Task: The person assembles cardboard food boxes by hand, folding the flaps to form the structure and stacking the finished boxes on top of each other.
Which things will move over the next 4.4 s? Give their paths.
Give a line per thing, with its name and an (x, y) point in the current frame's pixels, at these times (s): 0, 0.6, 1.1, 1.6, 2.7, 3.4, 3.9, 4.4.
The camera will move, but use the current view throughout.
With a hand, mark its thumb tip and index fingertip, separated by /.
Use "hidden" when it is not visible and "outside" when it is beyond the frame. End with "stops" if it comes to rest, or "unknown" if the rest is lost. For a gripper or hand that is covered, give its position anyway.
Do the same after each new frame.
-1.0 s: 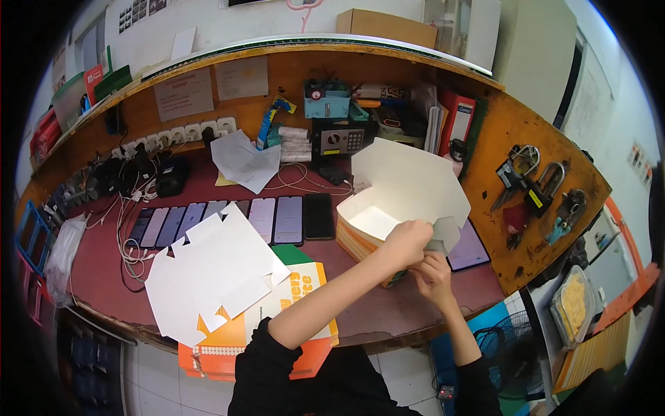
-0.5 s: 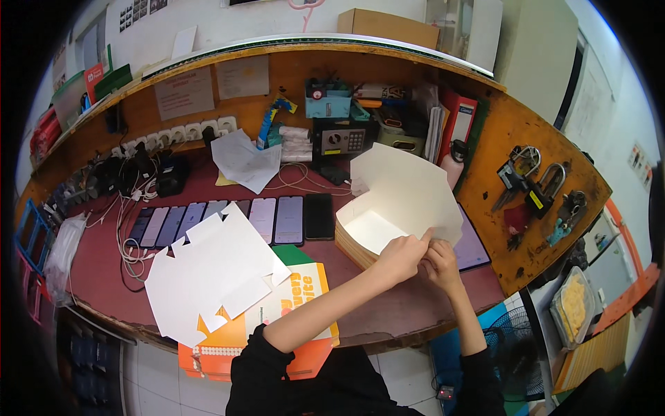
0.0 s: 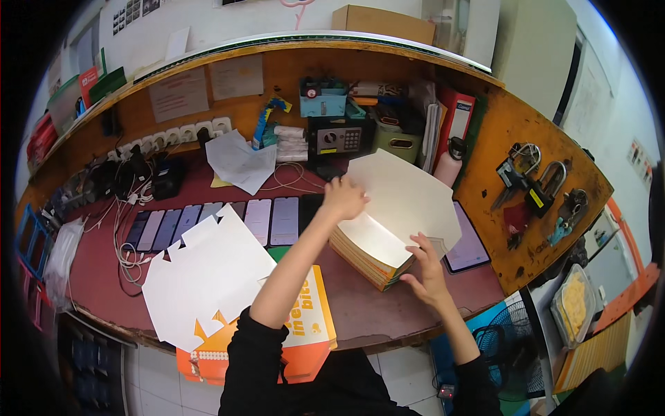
printed cardboard food box blank: (208, 276) (208, 276) (194, 243) (186, 250) (166, 201) (279, 171) (255, 179) (269, 185)
left hand: (367, 196)/(361, 190) (274, 306)/(271, 267) (171, 260)/(173, 240) (247, 260)/(237, 233) (150, 161)/(155, 153) (275, 160)/(280, 143) (237, 157)/(252, 148) (268, 152)/(286, 155)
right hand: (399, 273)/(407, 250) (388, 279)/(396, 265) (341, 293)/(343, 273) (260, 258)/(263, 212) (227, 221)/(218, 181) (291, 194)/(319, 152) (287, 238)/(310, 181) (299, 239)/(301, 190)

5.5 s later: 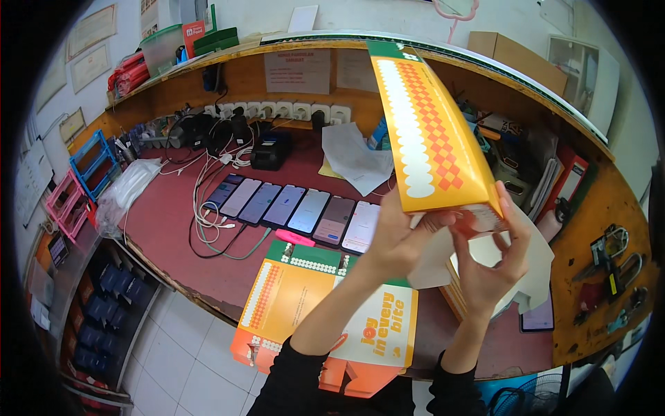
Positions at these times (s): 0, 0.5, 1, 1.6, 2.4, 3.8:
printed cardboard food box blank: (436, 166) (434, 165) (469, 201) (492, 199) (392, 194) (422, 210)
left hand: (457, 218)/(452, 175) (466, 208)/(383, 133) (468, 217)/(479, 143) (441, 233)/(455, 229) (436, 175)/(456, 181) (492, 272)/(487, 244)
right hand: (461, 222)/(501, 195) (447, 224)/(493, 192) (497, 222)/(552, 193) (578, 234)/(566, 211) (457, 265)/(501, 196) (475, 266)/(515, 231)

